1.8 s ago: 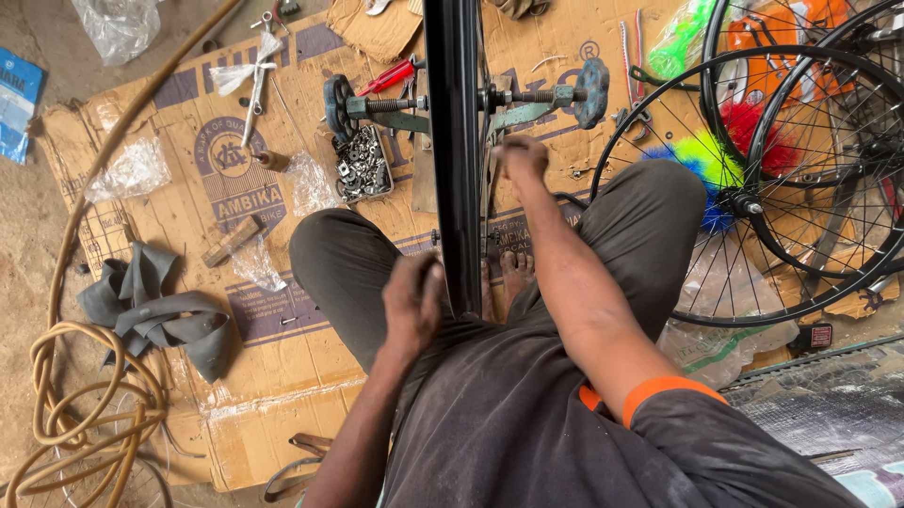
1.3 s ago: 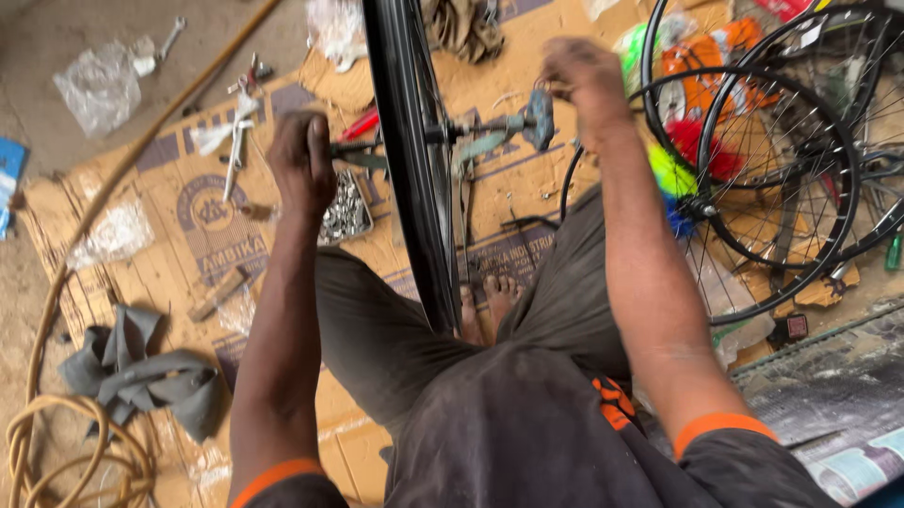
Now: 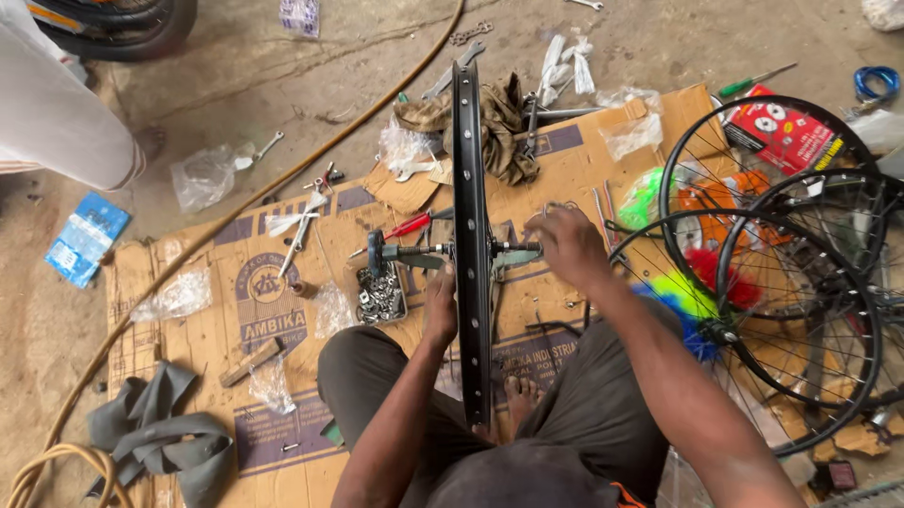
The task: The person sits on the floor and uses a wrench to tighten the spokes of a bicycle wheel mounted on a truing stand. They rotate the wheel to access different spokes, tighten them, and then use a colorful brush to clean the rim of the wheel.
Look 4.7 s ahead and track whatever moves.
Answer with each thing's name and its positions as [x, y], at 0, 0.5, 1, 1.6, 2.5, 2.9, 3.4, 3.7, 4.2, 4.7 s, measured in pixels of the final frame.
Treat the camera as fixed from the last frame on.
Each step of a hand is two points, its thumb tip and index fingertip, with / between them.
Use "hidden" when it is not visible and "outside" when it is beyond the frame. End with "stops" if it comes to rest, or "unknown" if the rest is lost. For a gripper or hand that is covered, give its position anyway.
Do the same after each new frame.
black spoked bicycle wheel: [473, 250] [472, 250] [480, 241] [480, 236] [489, 234] [488, 237] [477, 236] [475, 233] [467, 239] [470, 244]
small metal spoke wrench: [548, 212] [564, 243] [571, 214] hidden hidden hidden hidden hidden hidden [596, 194]
blue-grey truing stand screw knob: [554, 247] [557, 252] [559, 246] [577, 236] [586, 232] [583, 234] [577, 236] [581, 233] [576, 239] [572, 242]
left hand: [448, 269]/[446, 272] [466, 288]/[471, 276] [469, 275]/[479, 270] [472, 270]/[481, 258] [475, 270]/[481, 253] [472, 277]/[478, 266] [466, 269]/[476, 266] [466, 266]/[475, 262] [456, 267]/[464, 281] [469, 271]/[479, 265]
right hand: [540, 232]/[531, 226] [548, 267]/[541, 257] [536, 242]/[547, 213] [579, 205]/[563, 224] [585, 188]/[575, 210] [587, 198]/[587, 227] [575, 224]/[566, 215] [585, 196]/[570, 223] [585, 221]/[570, 224] [609, 232]/[597, 208]

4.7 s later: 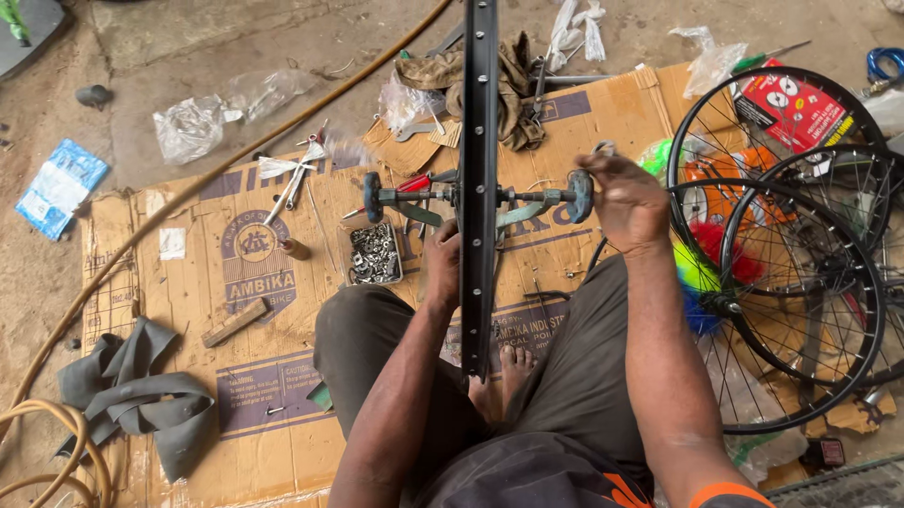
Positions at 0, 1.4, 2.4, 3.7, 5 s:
black spoked bicycle wheel: [477, 195] [496, 194] hidden [261, 470] [261, 470]
black spoked bicycle wheel: [730, 303] [730, 303] [727, 291] hidden [439, 202]
blue-grey truing stand screw knob: [579, 196] [585, 195] [584, 197] [584, 197] [559, 185]
left hand: [472, 228]/[481, 224] [482, 239]/[487, 224] [326, 372]/[334, 367] [422, 286]/[427, 282] [442, 244]/[449, 240]
right hand: [615, 187]/[603, 164] [614, 168]/[606, 160] [727, 268]/[737, 262] unknown

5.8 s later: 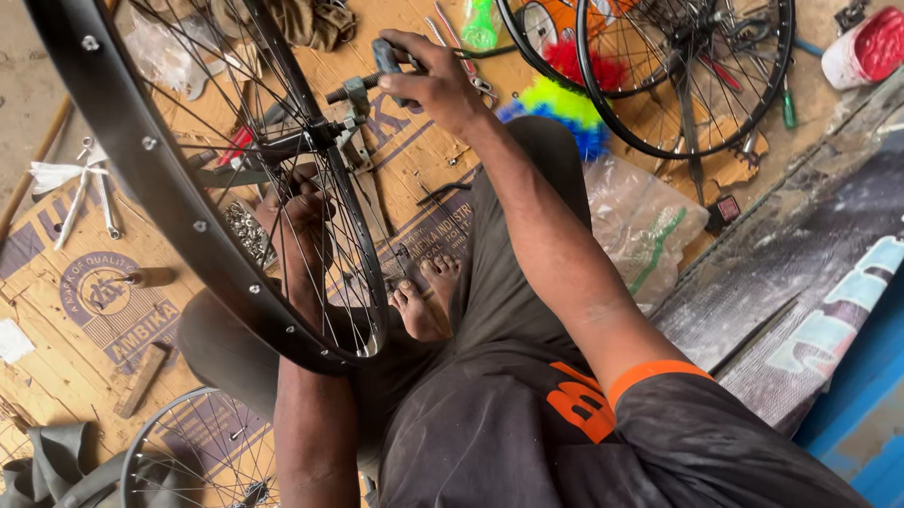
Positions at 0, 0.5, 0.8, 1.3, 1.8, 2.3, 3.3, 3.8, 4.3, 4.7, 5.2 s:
black spoked bicycle wheel: [268, 148] [386, 388] hidden [790, 171] [730, 33] [784, 91] stops
black spoked bicycle wheel: [579, 21] [579, 21] [579, 21] [579, 21] [579, 21] [579, 21] outside [643, 2] [684, 75] [786, 13] [567, 92]
left hand: [317, 200]/[307, 175] [342, 194]/[313, 174] [460, 206]/[441, 156] [577, 163]/[587, 143] [515, 33]/[511, 44] [496, 63]/[496, 71] [462, 70]/[466, 80] [497, 74]/[497, 83] [510, 70]/[509, 94] [488, 81]/[493, 118] [521, 122]/[536, 129]
right hand: [389, 88]/[388, 39] [593, 117]/[576, 91] unknown

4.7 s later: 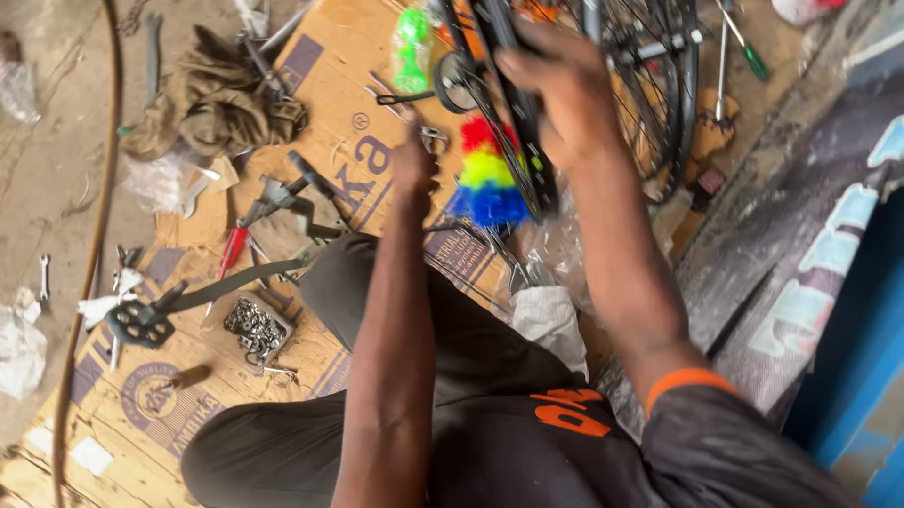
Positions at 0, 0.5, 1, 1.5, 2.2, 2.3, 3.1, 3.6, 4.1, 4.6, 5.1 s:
black spoked bicycle wheel: [661, 56] [661, 56] [661, 56] [610, 36] [602, 66] stops
black spoked bicycle wheel: [621, 63] [621, 63] [638, 29] [583, 41] [579, 60] stops
black spoked bicycle wheel: [508, 92] [479, 116] [485, 86] [207, 115] [37, 376] [89, 353] [204, 272] [178, 281] [169, 282] [224, 250] [191, 268]
small metal spoke wrench: hidden hidden hidden hidden [276, 96] [293, 117] hidden hidden hidden hidden hidden
left hand: [415, 117]/[437, 145] [466, 141]/[484, 142] [467, 126]/[488, 124] [259, 242]/[282, 151] [185, 394]/[172, 315] [207, 365]/[193, 304] [260, 290]/[273, 286] [256, 306]/[258, 273] [247, 311]/[252, 293] [282, 287]/[299, 277] [269, 297]/[261, 271]
right hand: [508, 69]/[496, 40] [539, 169]/[544, 165] [578, 72]/[589, 58] [500, 129]/[496, 122] [256, 163]/[248, 145] [265, 171]/[253, 147] [303, 143]/[311, 138] [300, 159]/[300, 133] [328, 164]/[329, 141] [301, 171]/[288, 123] [300, 172]/[287, 134]

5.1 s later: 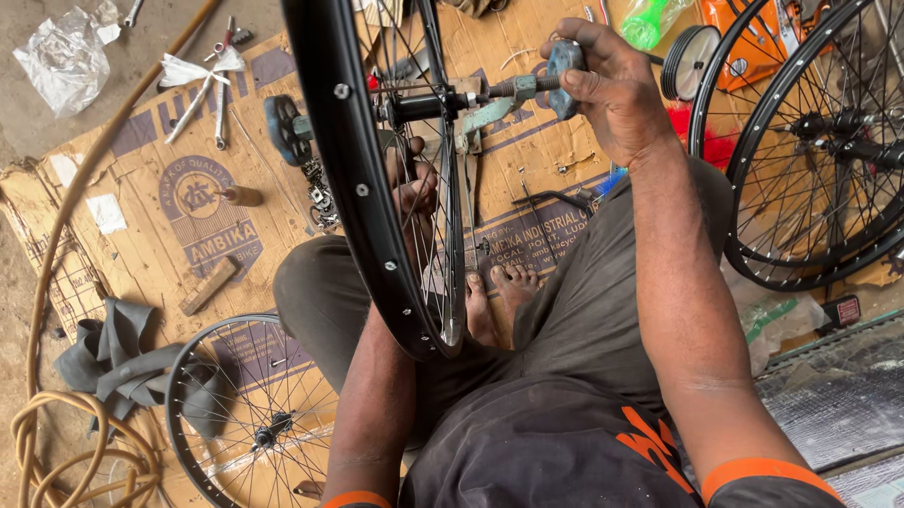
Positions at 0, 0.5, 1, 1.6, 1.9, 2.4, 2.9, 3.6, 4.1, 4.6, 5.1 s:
black spoked bicycle wheel: [403, 109] [415, 110] [388, 119] [403, 109] [397, 114] [400, 118] [378, 134] [371, 143] stops
small metal spoke wrench: hidden hidden [579, 44] hidden hidden hidden hidden hidden hidden [521, 37] hidden
blue-grey truing stand screw knob: [564, 79] [557, 75] [553, 78] [561, 73] [558, 74] [561, 78] [556, 86] [551, 85] [548, 95] [539, 100] [546, 107]
left hand: [429, 180]/[420, 146] [411, 174]/[414, 140] [406, 164]/[417, 149] [402, 168]/[419, 176] [396, 167]/[420, 174] [398, 171]/[420, 181] [403, 179]/[417, 191] [308, 157]/[295, 144] [286, 114]/[273, 95] [290, 91]/[282, 84] [291, 93]/[279, 80]
right hand: [566, 77]/[562, 26] [586, 60]/[562, 49] [580, 87]/[573, 26] [586, 41]/[555, 79] [598, 56]/[576, 66] [573, 90]/[573, 34] [555, 62]/[560, 37] [568, 35]/[547, 44] [493, 63]/[499, 58] [501, 71]/[504, 62] [507, 72]/[512, 64]

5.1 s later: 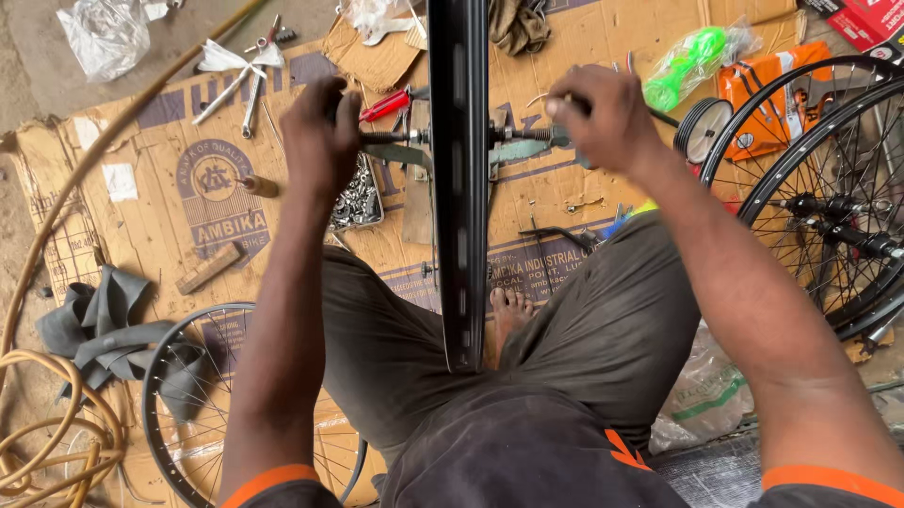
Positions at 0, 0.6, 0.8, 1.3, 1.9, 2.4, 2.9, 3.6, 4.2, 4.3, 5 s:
black spoked bicycle wheel: [462, 137] [462, 137] [462, 137] [462, 137] [462, 137] [462, 137] [462, 137] [462, 137] [444, 133] [441, 133] [442, 113]
small metal spoke wrench: hidden hidden hidden [591, 62] [590, 95] [576, 83] hidden hidden [517, 178] [513, 183] [503, 186]
blue-grey truing stand screw knob: [582, 138] [591, 146] [592, 142] [584, 141] [578, 141] [574, 126] [582, 127] [595, 122] [577, 105] stops
left hand: [351, 91]/[341, 77] [363, 95]/[357, 97] [359, 98]/[351, 88] [349, 104]/[343, 92] [341, 106]/[338, 93] [374, 103]/[358, 84] [358, 100]/[342, 85] [363, 113]/[335, 82] unknown
right hand: [552, 101]/[556, 95] [552, 114]/[556, 108] [563, 92]/[564, 87] [560, 101]/[562, 99] [564, 125]/[571, 117] [548, 137]/[556, 120] [546, 83]/[553, 83] [556, 94]/[559, 99] [510, 182]/[511, 171] [507, 182]/[509, 164] [504, 185]/[505, 180]

